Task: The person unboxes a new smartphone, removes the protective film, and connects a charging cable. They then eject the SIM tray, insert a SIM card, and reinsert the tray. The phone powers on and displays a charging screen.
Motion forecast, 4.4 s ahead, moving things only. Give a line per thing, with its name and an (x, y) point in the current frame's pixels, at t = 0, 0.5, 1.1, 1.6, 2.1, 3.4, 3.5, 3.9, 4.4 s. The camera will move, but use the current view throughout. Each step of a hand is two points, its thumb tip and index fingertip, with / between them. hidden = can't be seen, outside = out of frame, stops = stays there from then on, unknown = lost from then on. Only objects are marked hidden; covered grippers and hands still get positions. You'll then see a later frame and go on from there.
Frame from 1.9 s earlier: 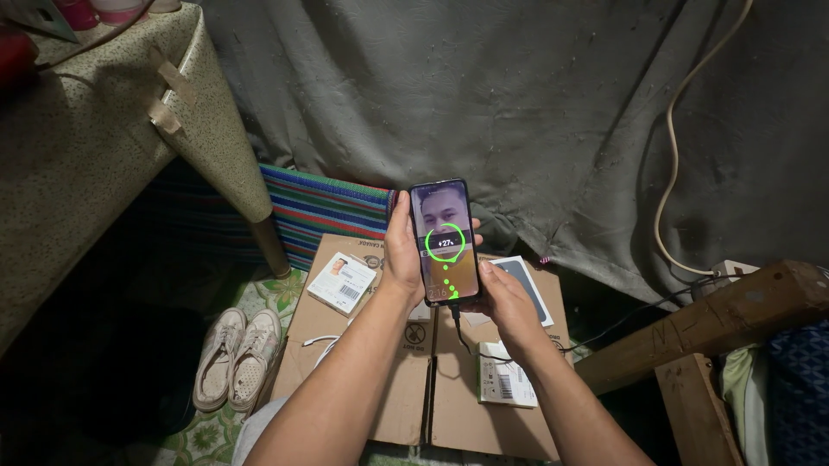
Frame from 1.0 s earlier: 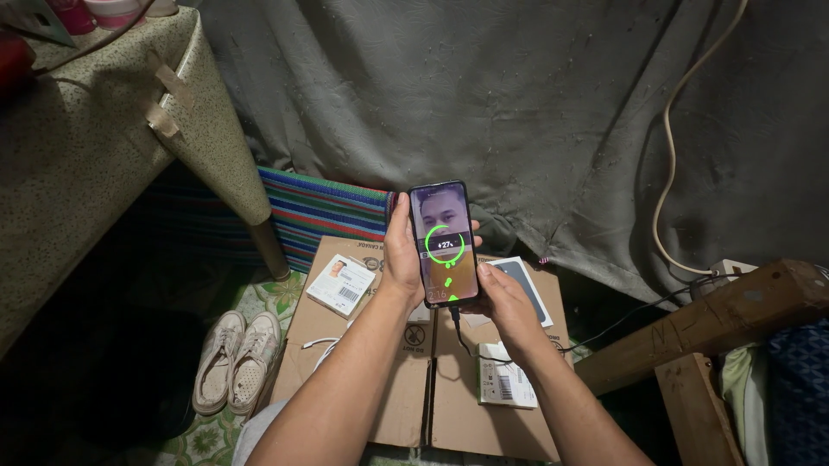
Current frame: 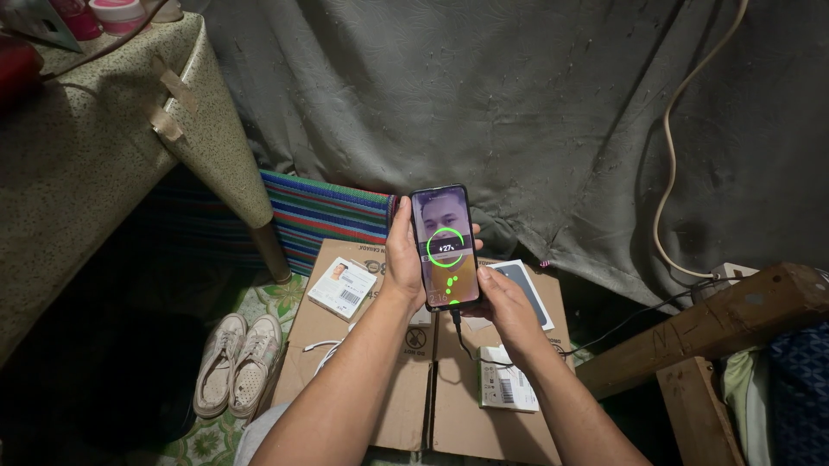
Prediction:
black smartphone: (444, 247) (445, 247) (446, 247) (446, 247) (445, 246) (446, 247) (446, 246) (424, 235) (415, 233)
black charging cable: (503, 365) (503, 365) (503, 365) (503, 365) (503, 365) (503, 365) (503, 365) (503, 349) (453, 283)
left hand: (402, 198)/(460, 205) (403, 198)/(460, 205) (404, 197)/(461, 205) (404, 197)/(461, 205) (404, 197)/(462, 205) (405, 197)/(462, 204) (403, 196)/(460, 202) (372, 202)/(416, 194) (355, 206)/(403, 189)
right hand: (485, 269)/(456, 270) (484, 270)/(455, 270) (483, 269)/(456, 270) (484, 269)/(456, 272) (482, 270)/(456, 273) (483, 270)/(457, 274) (484, 270)/(458, 275) (475, 274)/(460, 280) (462, 284)/(455, 293)

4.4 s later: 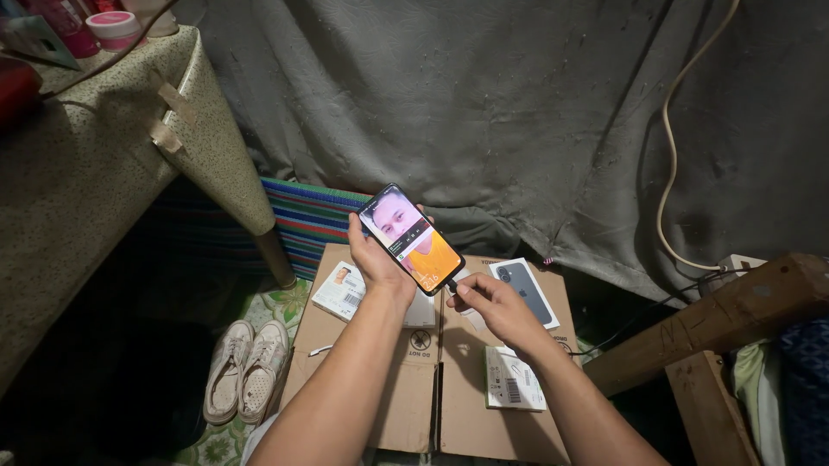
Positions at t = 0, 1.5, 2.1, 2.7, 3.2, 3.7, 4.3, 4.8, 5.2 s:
black smartphone: (412, 239) (433, 259) (449, 277) (452, 275) (450, 274) (450, 273) (434, 251) (434, 234) (428, 231)
black charging cable: (452, 287) (498, 371) (498, 371) (498, 371) (498, 371) (498, 371) (498, 371) (497, 343) (492, 342)
left hand: (352, 214)/(399, 196) (391, 216)/(438, 220) (416, 225)/(460, 238) (419, 222)/(465, 237) (419, 220)/(464, 234) (420, 220)/(464, 234) (384, 227)/(428, 211) (379, 201)/(441, 192) (367, 199)/(434, 191)
right hand: (461, 289)/(454, 297) (488, 280)/(484, 283) (513, 373)/(520, 360) (515, 375)/(517, 367) (511, 360)/(517, 351) (518, 341)/(521, 344) (485, 283)/(478, 291) (466, 289)/(456, 293) (458, 294)/(454, 302)

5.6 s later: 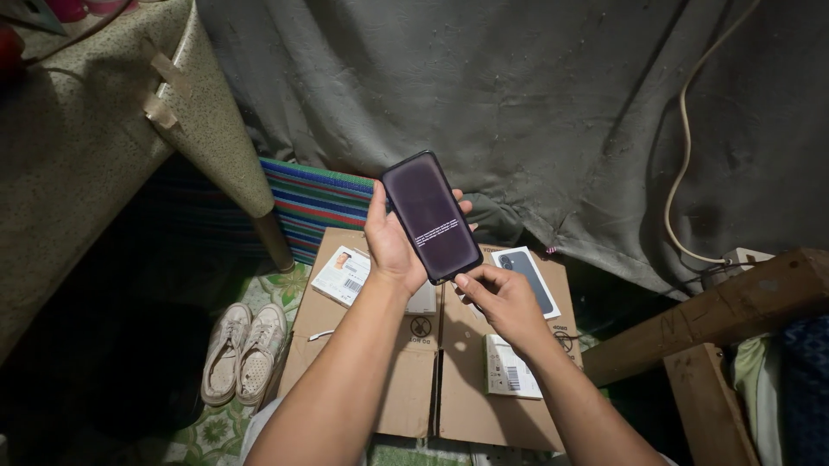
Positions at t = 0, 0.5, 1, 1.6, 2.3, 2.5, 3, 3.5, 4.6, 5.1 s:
black smartphone: (431, 217) (431, 218) (429, 219) (429, 219) (427, 220) (427, 220) (427, 221) (431, 221) (486, 279) (486, 278)
black charging cable: (570, 337) (569, 331) (574, 337) (575, 337) (574, 337) (572, 336) (571, 336) (525, 340) stops
left hand: (372, 183)/(440, 176) (373, 181)/(439, 177) (361, 192)/(431, 177) (362, 191)/(431, 177) (361, 192)/(429, 177) (362, 192)/(429, 177) (362, 192)/(427, 178) (380, 183)/(435, 180) (509, 267)/(515, 262) (507, 268)/(514, 261)
right hand: (459, 279)/(455, 286) (459, 278)/(456, 285) (462, 275)/(461, 287) (461, 275)/(462, 288) (463, 275)/(461, 285) (463, 275)/(461, 286) (463, 275)/(463, 288) (484, 270)/(475, 271) (532, 220)/(527, 215) (532, 222)/(529, 215)

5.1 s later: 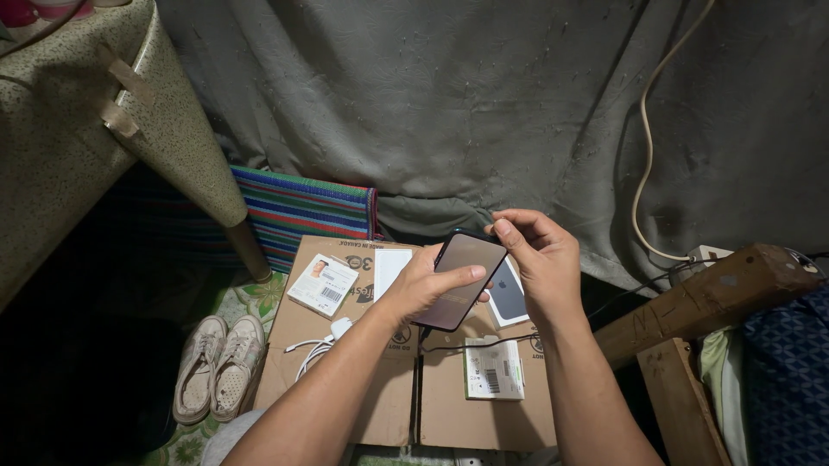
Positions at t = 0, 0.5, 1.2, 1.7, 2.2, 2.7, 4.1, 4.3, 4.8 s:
left hand: (478, 270)/(486, 263) (479, 271)/(487, 264) (483, 281)/(484, 266) (487, 285)/(484, 262) (486, 285)/(483, 263) (484, 280)/(484, 265) (482, 274)/(481, 258) (486, 279)/(490, 269) (453, 233)/(500, 269)

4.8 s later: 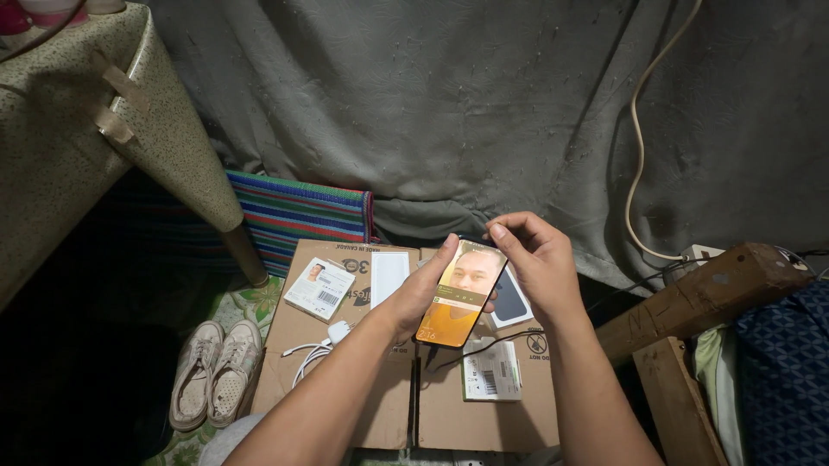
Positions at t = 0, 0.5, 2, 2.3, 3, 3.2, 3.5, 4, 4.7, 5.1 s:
black smartphone: (461, 294) (460, 295) (444, 286) (430, 281) (432, 286) (432, 282) (445, 301) (440, 306) stops
left hand: (449, 235)/(496, 270) (449, 235)/(493, 271) (449, 235)/(471, 266) (441, 240)/(453, 259) (447, 253)/(451, 260) (449, 252)/(453, 254) (469, 285)/(474, 275) (467, 295)/(470, 281) (466, 303)/(460, 296) (462, 299)/(459, 291)
right hand: (494, 230)/(489, 229) (494, 232)/(487, 235) (507, 254)/(505, 254) (495, 359)/(494, 356) (492, 347)/(493, 344) (495, 282)/(492, 283) (501, 277)/(495, 278) (498, 290)/(495, 291) (495, 304)/(499, 300) (494, 300)/(493, 297)

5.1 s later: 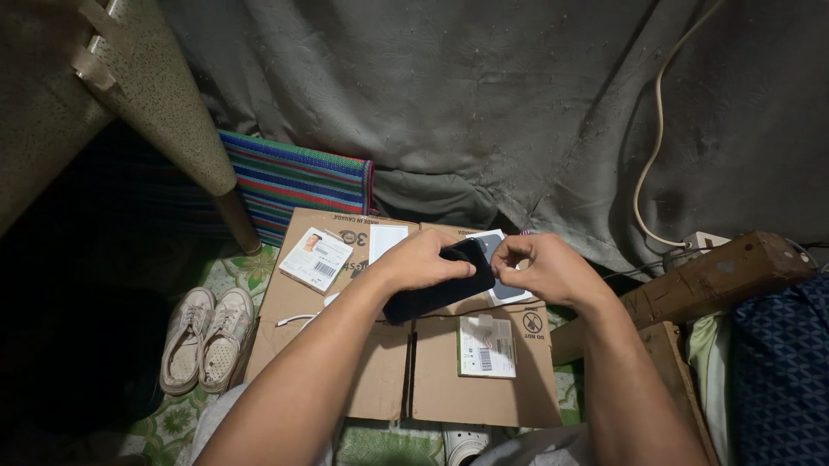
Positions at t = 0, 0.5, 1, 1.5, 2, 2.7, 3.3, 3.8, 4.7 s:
black smartphone: (440, 283) (439, 289) (437, 289) (445, 290) (440, 287) (436, 280) (436, 279) (436, 279) (405, 317)
left hand: (469, 274)/(464, 265) (468, 283)/(461, 274) (465, 283)/(459, 273) (475, 286)/(467, 277) (473, 273)/(467, 268) (465, 263)/(468, 251) (463, 258)/(467, 247) (461, 259)/(455, 255) (412, 283)/(401, 288)
right hand: (502, 275)/(500, 273) (499, 289)/(503, 282) (499, 284)/(495, 282) (508, 289)/(508, 288) (496, 273)/(494, 269) (488, 257)/(480, 250) (487, 248)/(482, 244) (492, 245)/(486, 242) (500, 237)/(496, 236)

